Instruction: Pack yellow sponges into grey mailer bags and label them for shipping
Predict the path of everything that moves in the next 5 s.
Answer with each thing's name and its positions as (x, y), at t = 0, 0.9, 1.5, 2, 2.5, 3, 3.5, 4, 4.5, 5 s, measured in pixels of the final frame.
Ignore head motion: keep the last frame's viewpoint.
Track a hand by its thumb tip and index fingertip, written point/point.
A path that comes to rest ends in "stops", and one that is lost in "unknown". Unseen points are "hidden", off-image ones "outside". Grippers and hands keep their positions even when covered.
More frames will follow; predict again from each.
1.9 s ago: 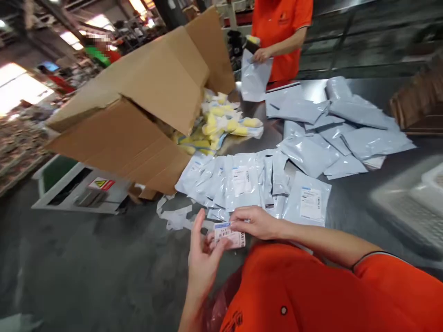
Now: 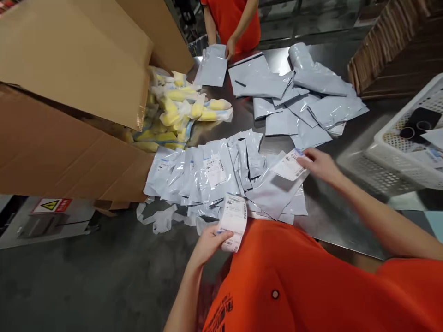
strip of shipping labels: (233, 221) (244, 202) (235, 190) (236, 198) (244, 212) (248, 216) (237, 204) (234, 195) (229, 205) (236, 218)
grey mailer bag: (281, 123) (281, 123) (281, 120) (272, 170) (273, 174) (273, 174) (273, 174) (273, 174) hidden hidden
grey mailer bag: (311, 135) (311, 135) (311, 135) (311, 135) (311, 135) (311, 135) (311, 135) (297, 126) (270, 167) (266, 168)
white shipping label: (290, 165) (275, 175) (274, 172) hidden hidden hidden hidden hidden hidden hidden
left hand: (234, 231)/(234, 233) (243, 211)/(243, 214) (235, 199)/(238, 204) (235, 206)/(240, 205) (243, 222)/(237, 197) (240, 226)/(242, 228) (229, 213)/(232, 213) (231, 203)/(232, 208) (227, 220)/(230, 222) (230, 227)/(234, 229)
right hand: (294, 163)/(296, 162) (276, 174)/(278, 158) (286, 126)/(290, 125) (277, 191)/(278, 197) (247, 202)/(253, 206) (277, 167)/(279, 168) (255, 189)/(256, 171) (311, 129)/(314, 133) (269, 180)/(268, 185) (243, 210)/(240, 201)

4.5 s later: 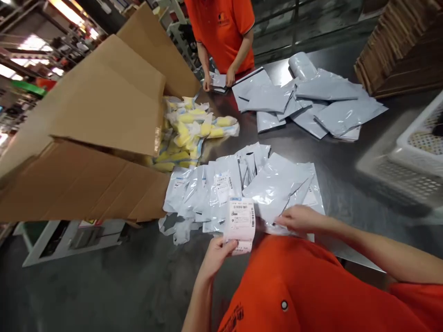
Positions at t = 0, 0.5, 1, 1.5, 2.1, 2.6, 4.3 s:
strip of shipping labels: (240, 224) (247, 239) (250, 241) (252, 227) (255, 230) (238, 201) (229, 214)
left hand: (238, 240)/(242, 241) (241, 249)/(247, 249) (249, 226)/(243, 234) (249, 221)/(249, 225) (257, 234)/(252, 236) (237, 213)/(238, 211) (234, 225)/(238, 222)
right hand: (278, 197)/(277, 204) (253, 232)/(250, 221) (255, 224)/(257, 229) (254, 226)/(255, 224) (264, 215)/(267, 219) (281, 184)/(289, 164) unknown

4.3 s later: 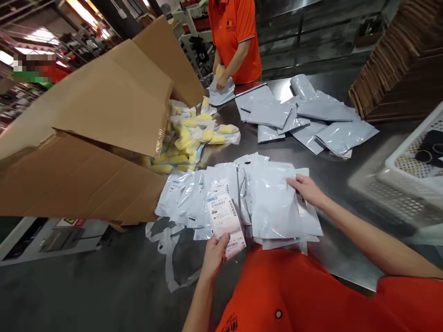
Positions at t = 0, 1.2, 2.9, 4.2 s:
strip of shipping labels: (226, 221) (248, 242) hidden (261, 244)
grey mailer bag: (346, 136) (346, 136) (328, 135) (267, 198)
left hand: (230, 233)/(233, 230) (245, 235)/(247, 240) unknown

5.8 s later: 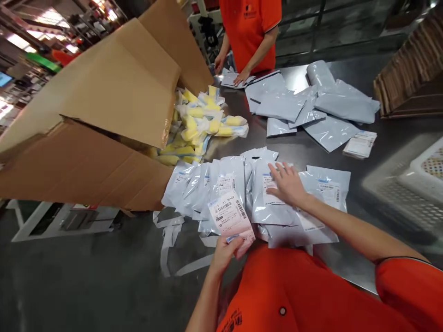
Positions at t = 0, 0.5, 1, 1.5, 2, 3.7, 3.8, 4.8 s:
strip of shipping labels: (232, 221) (244, 216) (256, 210) (219, 232) (248, 243) (253, 201) (258, 201) (205, 238)
grey mailer bag: (331, 132) (330, 128) (309, 131) (278, 198) (290, 194) stops
grey mailer bag: hidden hidden hidden hidden hidden hidden (314, 130) (255, 187)
right hand: (266, 193)/(267, 172) (320, 127)/(329, 123) (317, 125)/(326, 130) (281, 222)/(288, 231) (245, 229)/(252, 231) unknown

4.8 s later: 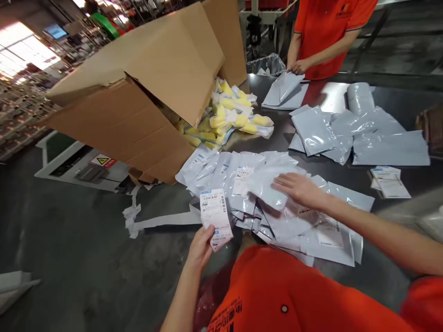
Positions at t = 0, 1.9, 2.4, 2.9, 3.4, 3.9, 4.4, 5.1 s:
strip of shipping labels: (216, 218) (234, 208) (241, 224) (227, 236) (234, 226) (238, 237) (220, 225) (227, 207)
grey mailer bag: (271, 186) (277, 198) (277, 198) (277, 198) hidden hidden hidden hidden
grey mailer bag: (313, 129) (312, 123) (292, 136) (281, 155) (263, 188) stops
grey mailer bag: hidden hidden hidden hidden (296, 144) (296, 144) (296, 144) (303, 132)
white shipping label: hidden hidden hidden hidden hidden hidden (267, 182) (262, 193)
left hand: (217, 225)/(217, 223) (230, 215)/(232, 224) (240, 218)/(242, 225) (221, 251)/(229, 252) (227, 244)/(233, 241) (234, 228)/(232, 233) (216, 231)/(217, 237) (223, 207)/(228, 212)
right hand: (289, 192)/(272, 189) (302, 146)/(308, 143) (299, 138)/(299, 140) unknown

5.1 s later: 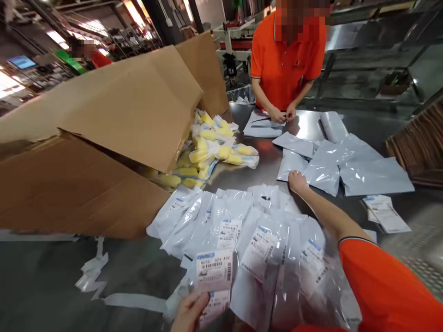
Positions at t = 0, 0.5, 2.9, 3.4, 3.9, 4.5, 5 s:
strip of shipping labels: (214, 284) (182, 307) hidden (204, 301) outside outside outside
grey mailer bag: (292, 166) (234, 241) (232, 230) hidden hidden hidden hidden
grey mailer bag: (324, 170) (324, 170) (327, 163) (265, 257) (262, 299) stops
white shipping label: hidden hidden hidden hidden hidden (270, 224) (254, 248)
left hand: (209, 291)/(216, 289) (182, 327)/(190, 316) unknown
right hand: (288, 176)/(288, 173) (242, 248)/(234, 244) (323, 180)/(323, 174) (291, 296)/(272, 269) outside (271, 218)/(271, 208) (253, 262)/(248, 238)

